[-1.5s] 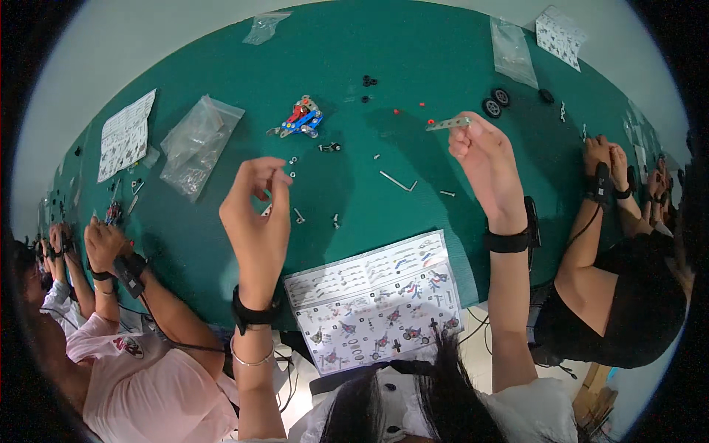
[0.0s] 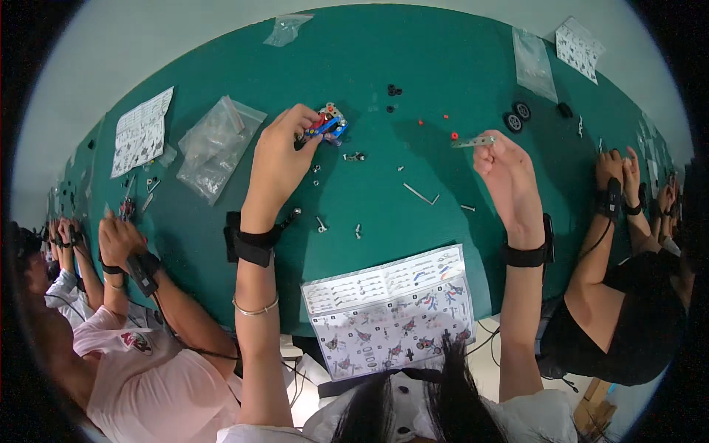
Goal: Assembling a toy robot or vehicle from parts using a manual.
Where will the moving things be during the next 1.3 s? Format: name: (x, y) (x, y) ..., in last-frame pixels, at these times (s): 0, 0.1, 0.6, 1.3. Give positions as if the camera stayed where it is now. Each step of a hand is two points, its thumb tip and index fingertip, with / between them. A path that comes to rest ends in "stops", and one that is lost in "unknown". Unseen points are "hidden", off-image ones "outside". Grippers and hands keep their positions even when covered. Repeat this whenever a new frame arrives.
blue and red partly built toy model: (326, 125) (318, 124) (289, 109) (311, 133)
left hand: (318, 139)/(318, 116) (313, 133)/(302, 122) (278, 114)/(275, 119) (304, 217)/(310, 192)

